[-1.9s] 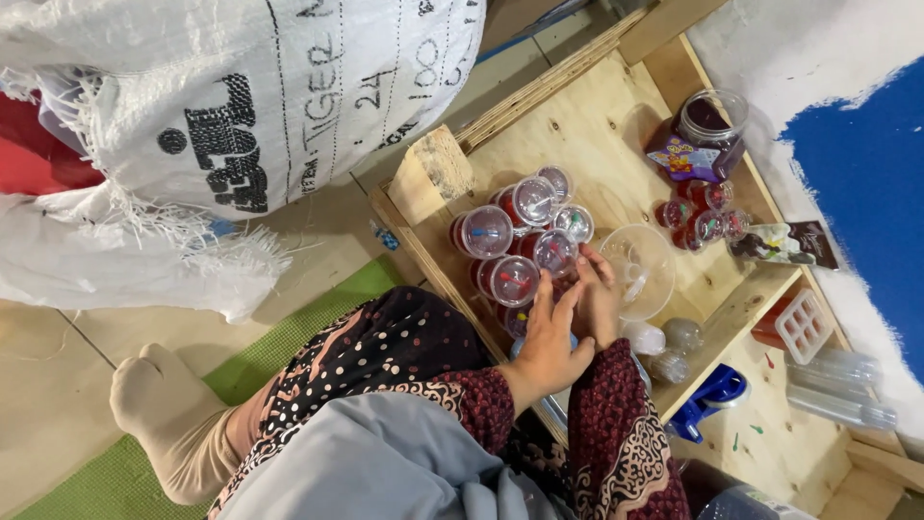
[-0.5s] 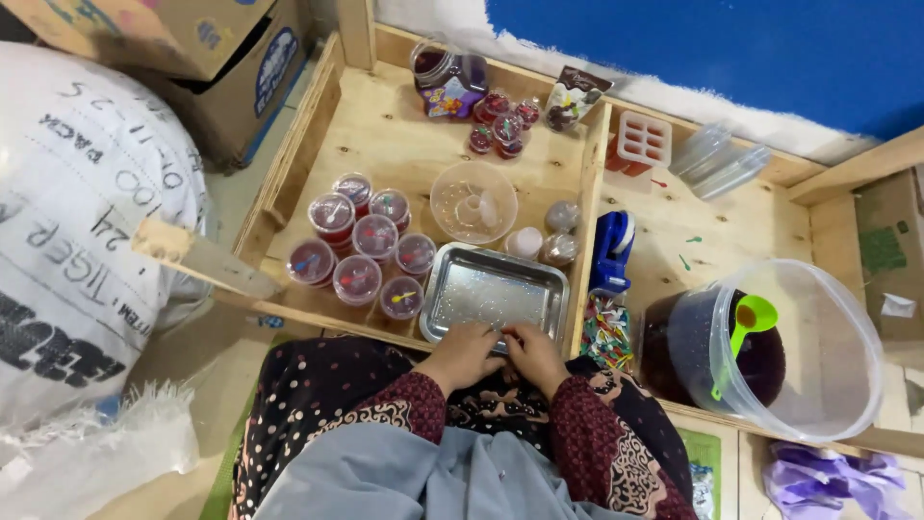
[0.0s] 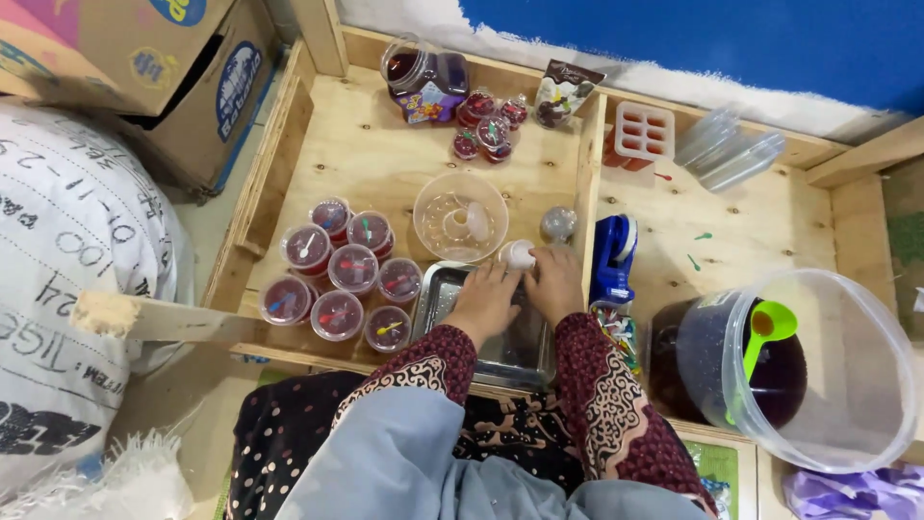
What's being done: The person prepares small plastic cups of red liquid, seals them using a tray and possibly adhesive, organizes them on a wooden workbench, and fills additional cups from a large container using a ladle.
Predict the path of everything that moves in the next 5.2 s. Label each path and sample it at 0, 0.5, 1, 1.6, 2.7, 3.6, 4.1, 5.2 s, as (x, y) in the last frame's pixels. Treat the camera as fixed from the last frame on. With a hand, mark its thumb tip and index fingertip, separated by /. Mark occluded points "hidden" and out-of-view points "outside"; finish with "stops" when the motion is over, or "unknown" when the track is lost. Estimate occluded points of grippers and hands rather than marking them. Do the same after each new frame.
green plastic ladle: (756, 344) (756, 344) (756, 344) (756, 344) (756, 344) (773, 375) (737, 358) (743, 356)
small clear plastic cup: (537, 282) (531, 294) (524, 307) (529, 382) (697, 504) (669, 476) (667, 473) (660, 468)
left hand: (518, 310)/(516, 270) (512, 307)/(507, 266) (518, 341)/(504, 294) (528, 410)/(513, 354) outside/(699, 466) (658, 505)/(670, 439) (655, 502)/(668, 436) (648, 498)/(658, 424)
right hand: (526, 275)/(531, 251) (521, 265)/(530, 244) (537, 314)/(553, 294) (556, 389)/(546, 376) (811, 407)/(804, 391) (811, 397)/(800, 382) (768, 381)/(758, 367) (784, 379)/(774, 366)

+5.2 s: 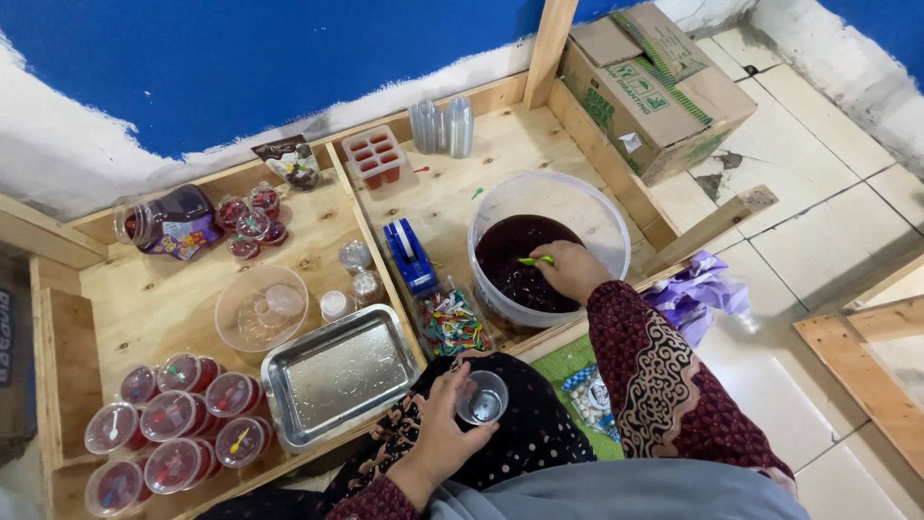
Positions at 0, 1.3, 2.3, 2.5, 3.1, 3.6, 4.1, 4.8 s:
green plastic ladle: (531, 261) (623, 237) (618, 249) (621, 250) (613, 256) (607, 257) (596, 262) (581, 266)
small clear plastic cup: (481, 397) (542, 253) stops
left hand: (492, 427)/(466, 364) (557, 272)/(527, 229) (549, 264)/(524, 227) stops
right hand: (542, 263)/(536, 257) (679, 253)/(678, 245) (656, 284)/(663, 277) (655, 291)/(667, 280) (644, 302)/(656, 292) (635, 314)/(650, 308) (614, 325)/(628, 320) (582, 274)/(592, 266)

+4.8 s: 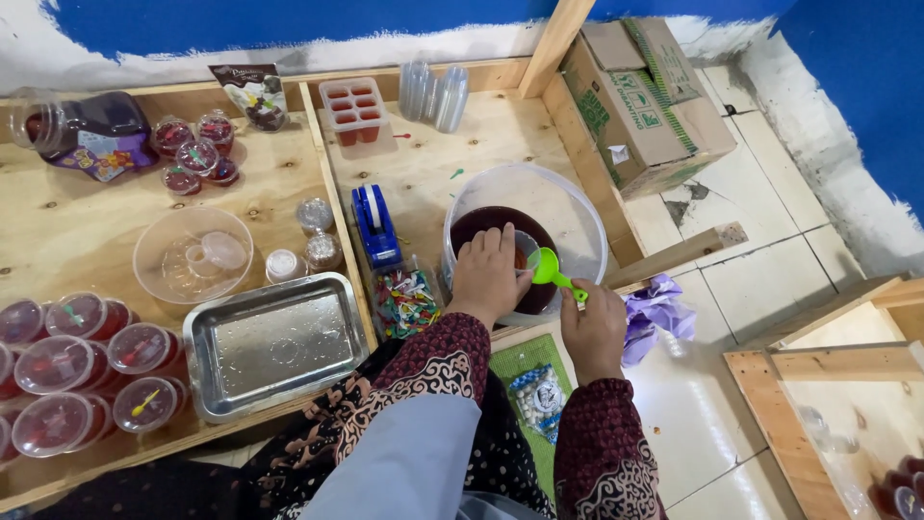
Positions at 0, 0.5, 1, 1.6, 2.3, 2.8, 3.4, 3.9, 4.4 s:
green plastic ladle: (559, 279) (556, 286) (609, 280) (603, 274) (595, 272) (591, 274) (565, 275) (550, 280) (574, 280)
right hand: (563, 290)/(575, 282) (574, 293)/(583, 288) (637, 311)/(650, 310) (625, 325)/(638, 328) (615, 333)/(627, 336) (599, 342)/(613, 352) (578, 296)/(591, 290) (554, 290)/(566, 282) (605, 301)/(616, 301)

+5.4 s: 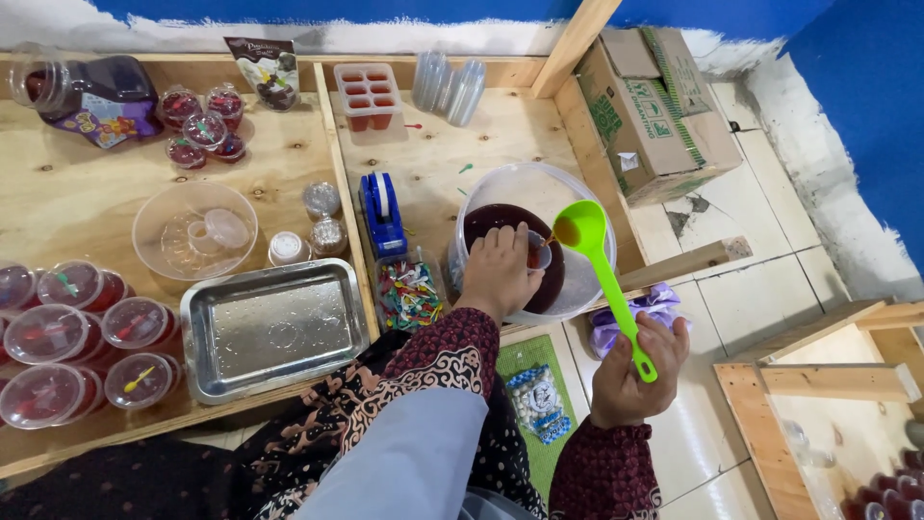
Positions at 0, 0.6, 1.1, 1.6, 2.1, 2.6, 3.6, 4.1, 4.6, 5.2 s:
green plastic ladle: (606, 280) (586, 280) (590, 271) (565, 272) (586, 277) (619, 277) (630, 282) (627, 285) (609, 289) (600, 293)
right hand: (621, 332)/(637, 336) (590, 338)/(606, 337) (609, 303)/(621, 303) (574, 281)/(587, 274) (608, 293)/(620, 292) (653, 311)/(669, 316) (666, 333)/(675, 341) (662, 339)/(670, 345) (637, 342)/(648, 347) (623, 346)/(635, 354)

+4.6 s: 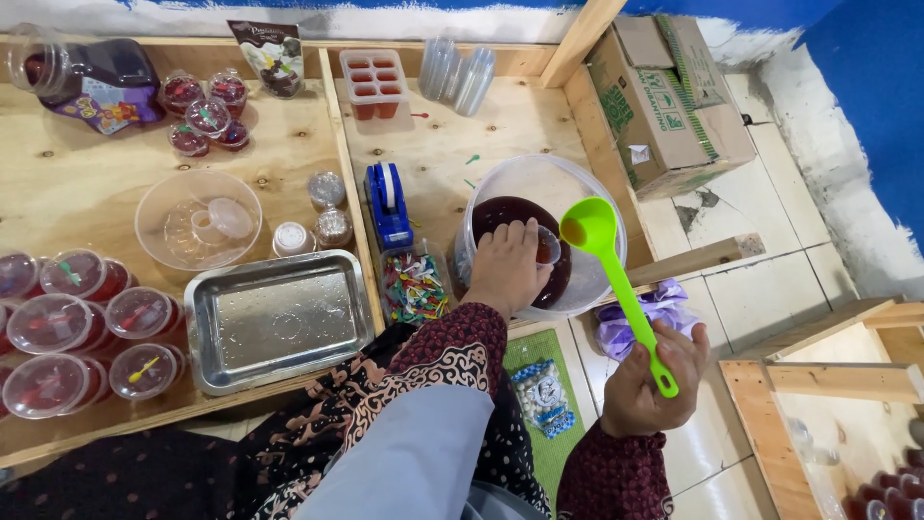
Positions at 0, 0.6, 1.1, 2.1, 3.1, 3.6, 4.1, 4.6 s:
green plastic ladle: (618, 285) (608, 288) (603, 289) (585, 274) (558, 254) (547, 245) stops
small clear plastic cup: (543, 247) (544, 246) (543, 245) (532, 237) (540, 235) (519, 255) (403, 334) (338, 378)
left hand: (546, 264)/(527, 218) (546, 263)/(529, 219) (546, 263)/(527, 218) (544, 256)/(528, 213) (553, 256)/(540, 205) (535, 289)/(509, 217) (399, 389)/(359, 321) (319, 437)/(281, 374)
right hand: (648, 340)/(659, 345) (632, 343)/(645, 352) (624, 348)/(636, 358) (608, 305)/(618, 300) (570, 245)/(575, 222) (558, 275)/(560, 245) (423, 364)/(414, 343) (352, 403)/(339, 387)

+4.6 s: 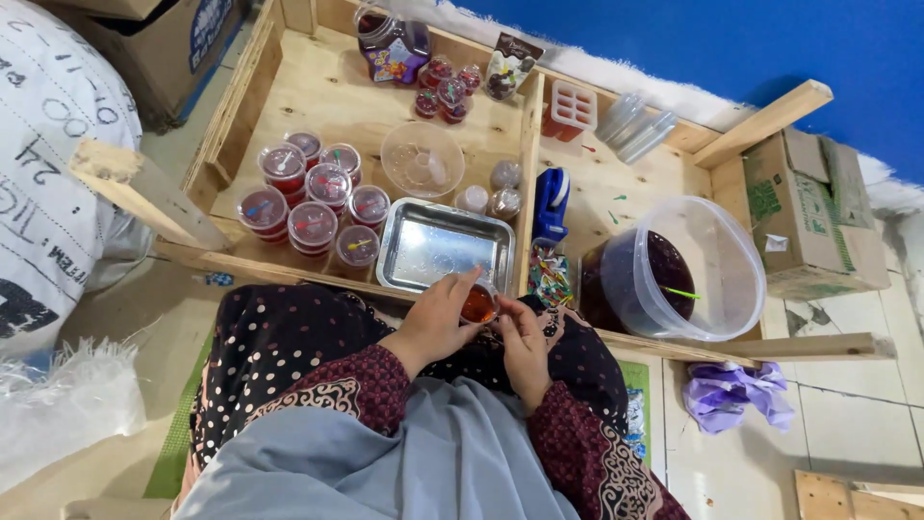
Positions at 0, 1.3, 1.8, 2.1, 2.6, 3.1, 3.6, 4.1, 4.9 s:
small clear plastic cup: (476, 305) (447, 259) (444, 249) (438, 244) (438, 244) (438, 244) (438, 244) (438, 244) (434, 253)
small clear plastic lid: hidden hidden hidden (420, 192) (419, 194) (472, 234) (449, 277) (446, 247) (431, 233)
left hand: (483, 324)/(479, 265) (435, 251)/(447, 213) (438, 243)/(438, 202) (422, 216)/(411, 184) (423, 215)/(405, 182) (450, 243)/(448, 231) (441, 276)/(440, 267) (417, 246)/(419, 231) (417, 242)/(416, 214)
right hand: (505, 316)/(500, 300) (467, 257)/(466, 244) (454, 236)/(452, 226) (423, 189)/(422, 177) (430, 185)/(429, 181) (464, 243)/(474, 224) (437, 294)/(446, 265) (438, 265)/(449, 238) (427, 259)/(437, 217)

